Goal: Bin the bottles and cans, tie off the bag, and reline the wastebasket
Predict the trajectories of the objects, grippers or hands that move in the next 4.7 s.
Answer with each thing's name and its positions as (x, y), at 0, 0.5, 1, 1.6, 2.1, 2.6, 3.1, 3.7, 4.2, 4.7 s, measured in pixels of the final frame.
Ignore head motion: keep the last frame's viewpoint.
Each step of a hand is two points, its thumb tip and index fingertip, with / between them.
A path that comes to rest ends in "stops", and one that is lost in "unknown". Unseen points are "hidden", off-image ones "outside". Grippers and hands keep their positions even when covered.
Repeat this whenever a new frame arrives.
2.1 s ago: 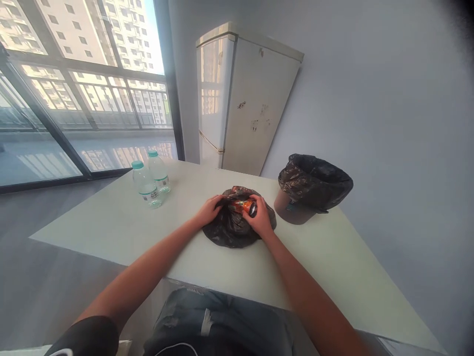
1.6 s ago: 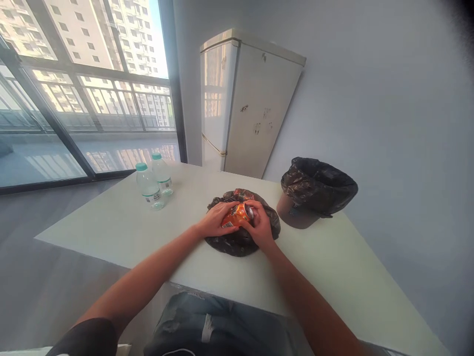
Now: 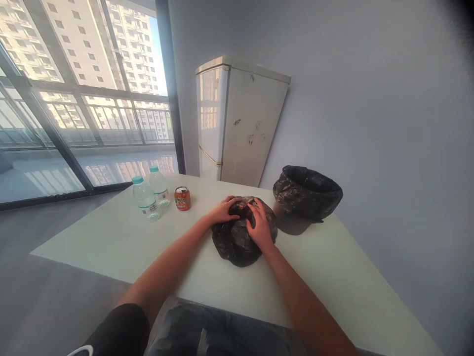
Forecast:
orange soda can: (244, 210) (248, 214) (257, 211) (209, 197) (175, 212) stops
loose black plastic bag: (241, 235) (244, 241) (243, 239) (241, 240) (241, 240) (242, 235) (243, 221) (247, 222) (253, 219) (256, 217)
left hand: (240, 217)/(241, 200) (235, 209)/(234, 211) (231, 211)/(231, 199) (217, 207)/(206, 194) (184, 216)/(171, 208) (214, 233)/(217, 223) (219, 197)/(218, 199) (226, 205)/(224, 206) (231, 207)/(230, 207) (237, 219)/(248, 234)
right hand: (251, 220)/(248, 205) (247, 220)/(255, 204) (253, 213)/(259, 204) (241, 224)/(242, 216) (247, 221)/(248, 221) (243, 225)/(241, 228) (266, 212)/(268, 215) (245, 222)/(243, 217) (244, 220)/(241, 220) (245, 222)/(238, 221)

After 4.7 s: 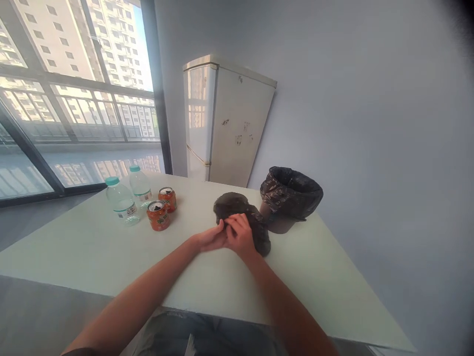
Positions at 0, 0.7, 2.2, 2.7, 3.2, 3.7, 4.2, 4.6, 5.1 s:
loose black plastic bag: (243, 218) (215, 211) (221, 205) (231, 223) (240, 221) (231, 236) (228, 239) (226, 229) (236, 227)
left hand: (224, 221)/(235, 235) (220, 216)/(212, 219) (233, 231)/(231, 217) (222, 215)/(224, 219) (234, 231)/(235, 235) (231, 225)/(228, 238) (232, 242)/(234, 241) (230, 236)/(228, 234) (235, 231)/(228, 238)
right hand: (232, 224)/(225, 222) (214, 243)/(209, 247) (235, 225)/(233, 226) (230, 231)/(233, 207) (248, 211)/(243, 218) (244, 218)/(243, 218) (239, 224)/(231, 208) (236, 219)/(227, 215) (241, 216)/(240, 210)

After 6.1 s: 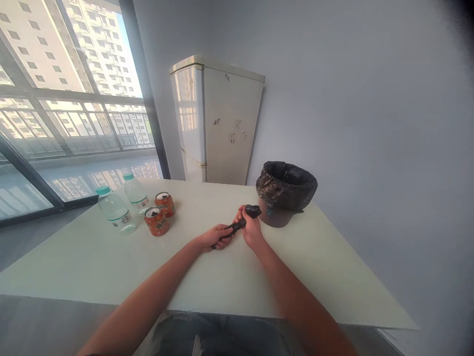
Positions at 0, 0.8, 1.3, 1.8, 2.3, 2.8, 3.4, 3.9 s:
loose black plastic bag: (237, 225) (228, 226) (226, 225) (225, 226) (227, 223) (226, 222) (230, 219) (240, 237)
left hand: (234, 228)/(230, 236) (233, 228)/(229, 232) (230, 221)/(227, 229) (222, 213)/(230, 228) (230, 220)/(231, 225) (226, 217)/(229, 222) (224, 215)/(227, 220) (219, 211)/(221, 221)
right hand: (242, 208)/(237, 213) (239, 223)/(233, 215) (226, 216)/(224, 216) (229, 225)/(220, 215) (228, 220)/(225, 217) (227, 224)/(221, 225) (229, 216)/(227, 213) (247, 238)/(242, 240)

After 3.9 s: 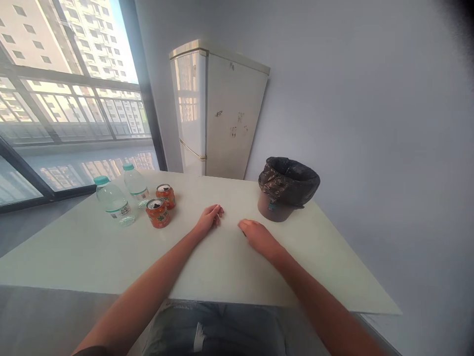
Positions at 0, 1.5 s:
loose black plastic bag: (244, 230) (311, 260)
left hand: (222, 205)/(223, 215) (219, 204)/(211, 219)
right hand: (249, 232)/(244, 233) (305, 225)/(314, 210)

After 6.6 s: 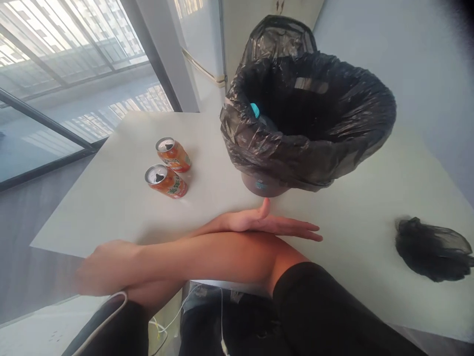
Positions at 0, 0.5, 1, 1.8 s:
orange soda can: (167, 181) (167, 181) (167, 181) (172, 210)
left hand: (281, 199)/(324, 233) (283, 236)/(319, 257) (264, 195)/(284, 236) (248, 177)/(255, 208)

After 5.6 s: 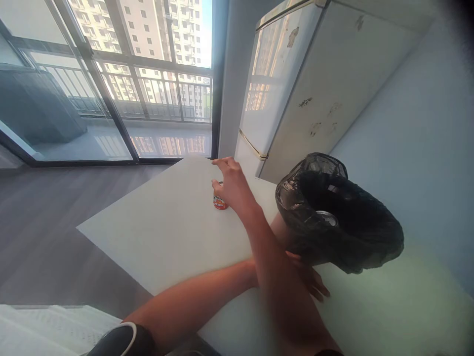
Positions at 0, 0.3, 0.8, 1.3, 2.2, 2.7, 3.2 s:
orange soda can: (220, 197) (220, 196) (234, 185) (372, 193) (342, 225) stops
black bin liner: (338, 217) (338, 217) (338, 217) (338, 217) (332, 212) (336, 214) (406, 226)
left hand: (299, 261)/(314, 290) (298, 268)/(300, 280) unknown
right hand: (217, 179)/(212, 163) (218, 196)/(216, 180) (241, 198)/(245, 164) (352, 199)/(361, 178) (381, 178)/(345, 197) (375, 204)/(374, 224) outside

